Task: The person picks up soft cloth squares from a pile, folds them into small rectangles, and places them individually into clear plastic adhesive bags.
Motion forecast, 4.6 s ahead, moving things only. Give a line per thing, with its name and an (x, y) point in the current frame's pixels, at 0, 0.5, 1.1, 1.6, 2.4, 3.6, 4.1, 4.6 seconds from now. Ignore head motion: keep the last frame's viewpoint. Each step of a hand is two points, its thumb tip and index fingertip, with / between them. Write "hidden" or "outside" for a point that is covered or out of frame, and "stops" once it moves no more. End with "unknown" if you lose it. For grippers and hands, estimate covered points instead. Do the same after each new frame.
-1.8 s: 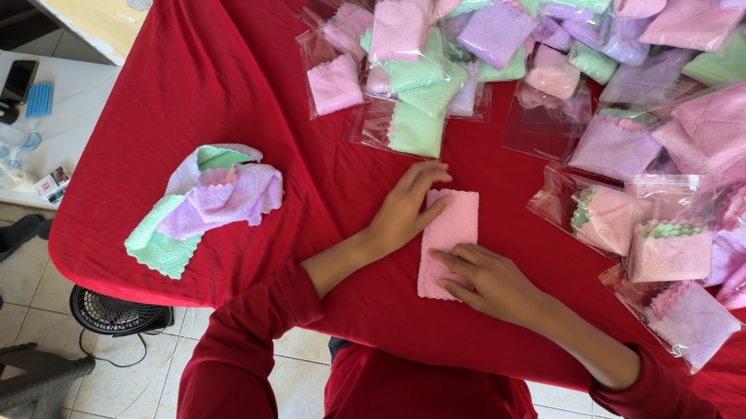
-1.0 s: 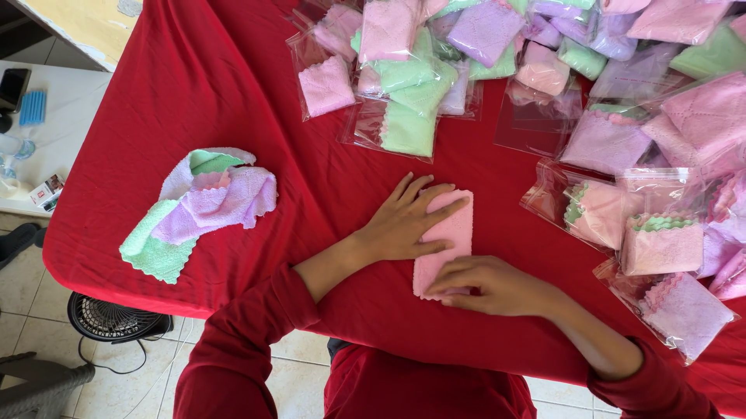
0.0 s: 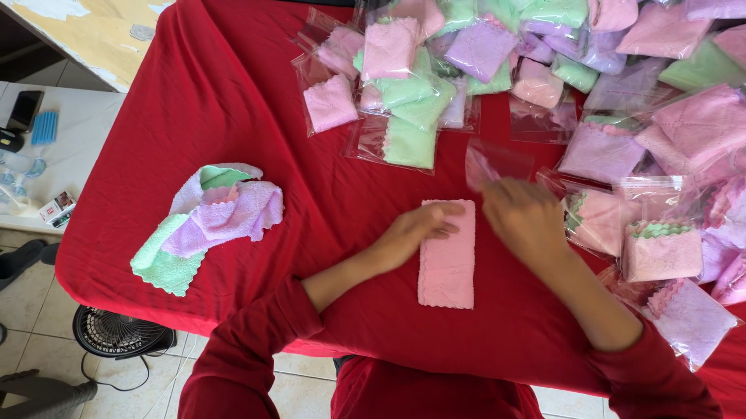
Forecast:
pink scalloped cloth: (446, 255) (446, 255) (446, 255) (446, 255) (446, 255) (448, 224) (432, 223) (436, 225)
clear plastic bag: (499, 170) (442, 233) (443, 220) (524, 164) (378, 188) (376, 185) (331, 168) (338, 182)
left hand: (438, 212)/(462, 206) (446, 208)/(456, 202) (432, 190)/(443, 185) (435, 215)/(452, 203) (368, 174)/(376, 158) (433, 212)/(432, 213) (400, 182)/(404, 177) (331, 150)/(329, 168)
right hand: (491, 200)/(493, 197) (412, 305)/(412, 289) (468, 223)/(472, 215) (531, 199)/(527, 214) (472, 281)/(452, 273) (478, 211)/(490, 186) (441, 220)/(437, 217) (443, 216)/(443, 190)

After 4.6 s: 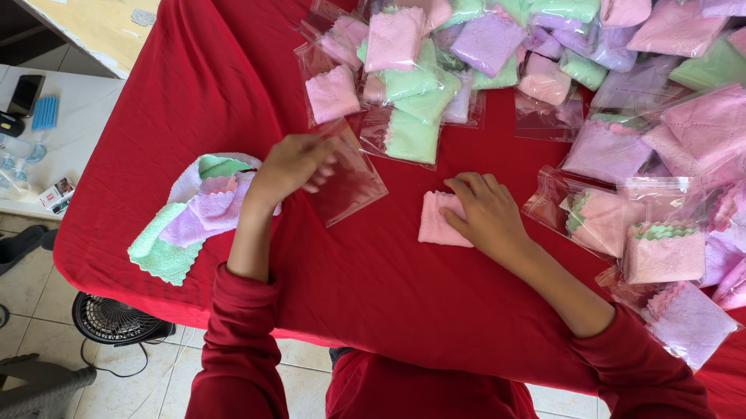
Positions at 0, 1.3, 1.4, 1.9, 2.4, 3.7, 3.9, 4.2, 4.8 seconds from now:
pink scalloped cloth: (442, 220) (505, 216) (513, 213) (470, 211) (513, 160) (477, 207) (482, 208) (469, 216) (456, 226)
clear plastic bag: (343, 175) (423, 206) (425, 192) (426, 197) (442, 204) (427, 236) (424, 242) (419, 249) (418, 253)
left hand: (337, 142)/(335, 160) (411, 192)/(401, 166) (418, 194)/(411, 177) (419, 182)/(427, 179) (423, 203)/(433, 182) (430, 208)/(444, 192) (431, 209)/(446, 191) (437, 227)/(450, 190) (441, 231)/(453, 205)
right hand: (448, 211)/(448, 185) (511, 204)/(490, 191) (512, 198)/(489, 181) (480, 198)/(478, 193) (527, 167)/(548, 156) (471, 208)/(484, 171) (482, 209)/(491, 175) (467, 217)/(474, 183) (448, 229)/(456, 200)

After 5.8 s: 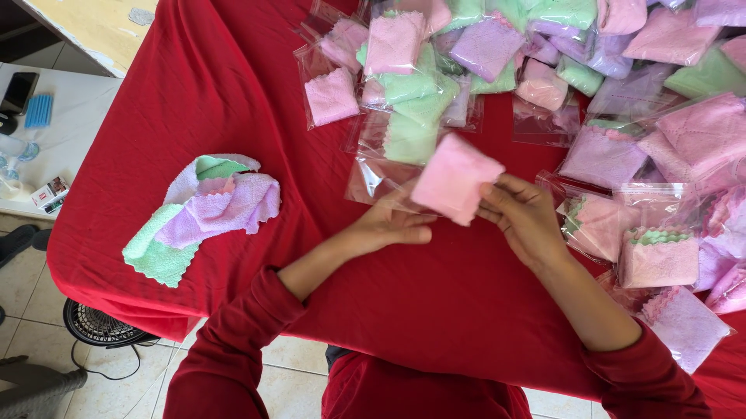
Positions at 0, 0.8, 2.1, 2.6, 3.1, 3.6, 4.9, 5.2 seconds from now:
pink scalloped cloth: (456, 178) (440, 179) (431, 207) (435, 176) (458, 227) (356, 113) (333, 83) (333, 83)
clear plastic bag: (390, 175) (435, 182) (455, 209) (453, 155) (450, 209) (335, 103) (328, 69) (328, 69)
green and lavender cloth: (166, 228) (166, 228) (166, 228) (166, 228) (166, 228) (166, 228) (152, 230) (161, 181)
lavender and pink cloth: (226, 205) (226, 205) (226, 205) (226, 205) (226, 205) (226, 205) (226, 205) (247, 187)
left hand: (429, 239)/(437, 177) (434, 210)/(430, 181) (411, 210)/(419, 174) (412, 190)/(416, 168) (430, 228)/(441, 193) (327, 117)/(334, 117) (225, 161)/(219, 148) (226, 96)/(215, 97)
right hand: (486, 189)/(481, 181) (457, 204)/(456, 198) (472, 204)/(469, 192) (488, 205)/(507, 145) (470, 204)/(472, 197) (467, 192)/(461, 179) (422, 225)/(418, 209) (424, 225)/(419, 209)

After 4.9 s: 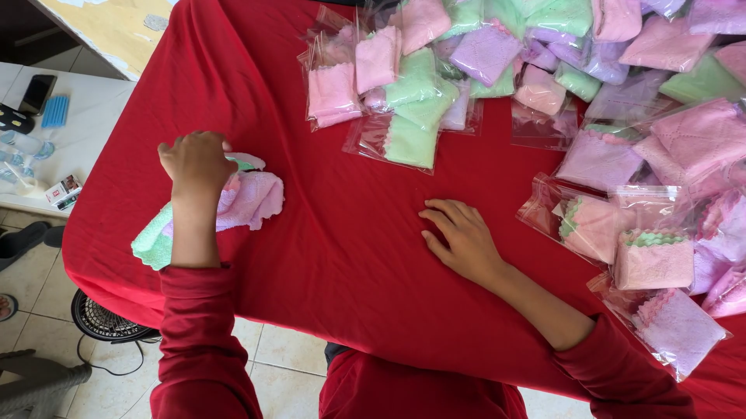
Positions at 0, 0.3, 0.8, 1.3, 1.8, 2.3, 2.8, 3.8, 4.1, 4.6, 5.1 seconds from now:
green and lavender cloth: (161, 230) (172, 184) (377, 138) (429, 180) (475, 238) (488, 196) (446, 175) (436, 233) (432, 234) stops
lavender and pink cloth: (247, 198) (254, 191) (283, 167) (314, 141) stops
left hand: (234, 165)/(228, 153) (236, 103)/(226, 104) (361, 65)/(349, 65) (450, 136)/(440, 132) (480, 217)/(490, 197) (389, 170)/(385, 176) (357, 192)/(362, 185) (439, 235)/(439, 194) (386, 210)/(369, 172) (370, 206)/(350, 202) (358, 208)/(352, 222)
right hand: (425, 231)/(422, 215) (427, 232)/(422, 216) (426, 232)/(422, 214) (435, 219)/(434, 198) (507, 225)/(513, 215) (599, 159)/(608, 154) (546, 214)/(549, 204) (455, 247)/(456, 208) (470, 236)/(479, 201) (471, 233)/(481, 197) (469, 233)/(476, 200)

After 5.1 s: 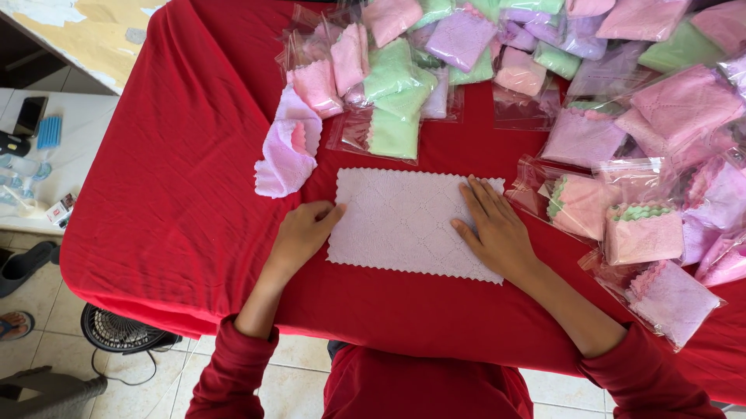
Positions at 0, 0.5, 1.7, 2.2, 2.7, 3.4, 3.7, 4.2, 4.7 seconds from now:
green and lavender cloth: (415, 223) (433, 225) (451, 220) (451, 228) (449, 228) (445, 228) (436, 228) (423, 224) (422, 225)
left hand: (341, 206)/(338, 220) (405, 188)/(408, 175) (470, 244)/(476, 230) (447, 285)/(457, 207) (426, 273)/(434, 193) (432, 275)/(432, 198) (431, 229)/(433, 200) (414, 190)/(411, 191) (411, 192)/(408, 180)
right hand: (455, 222)/(460, 188) (452, 224)/(459, 188) (508, 200)/(505, 202) (488, 240)/(501, 252) (457, 267)/(482, 263) (483, 237)/(494, 242) (453, 229)/(464, 228) (420, 240)/(419, 233) (426, 261)/(415, 224)

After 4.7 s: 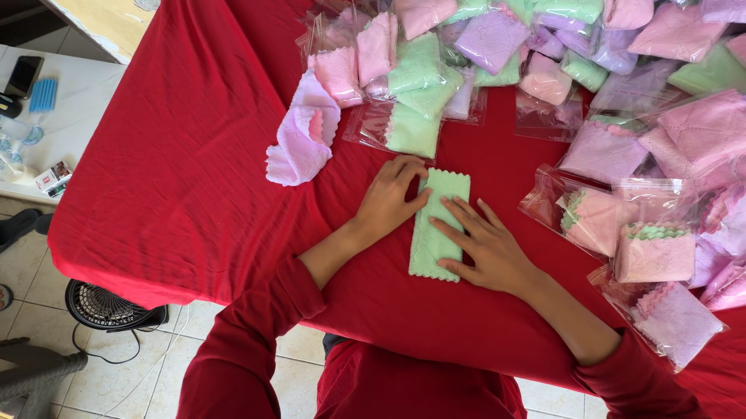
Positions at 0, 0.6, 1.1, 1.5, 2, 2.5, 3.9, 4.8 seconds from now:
green and lavender cloth: (439, 223) (439, 227) (434, 228) (437, 217) (442, 199) (444, 195) (447, 198) (441, 200)
clear plastic bag: (548, 115) (548, 115) (548, 115) (548, 115) (548, 115) (548, 115) (519, 134) (428, 212)
left hand: (428, 189)/(426, 177) (436, 264)/(443, 186) (433, 210)/(447, 191) (428, 192)/(431, 210) (426, 193)/(422, 196) (443, 215)/(457, 200) (442, 218)/(461, 197) (425, 183)/(438, 176)
right hand: (438, 260)/(431, 221) (437, 264)/(443, 200) (466, 255)/(448, 249) (456, 249)/(448, 240) (464, 190)/(462, 185) (461, 188)/(463, 180) (484, 174)/(490, 160) (477, 191)/(476, 170)

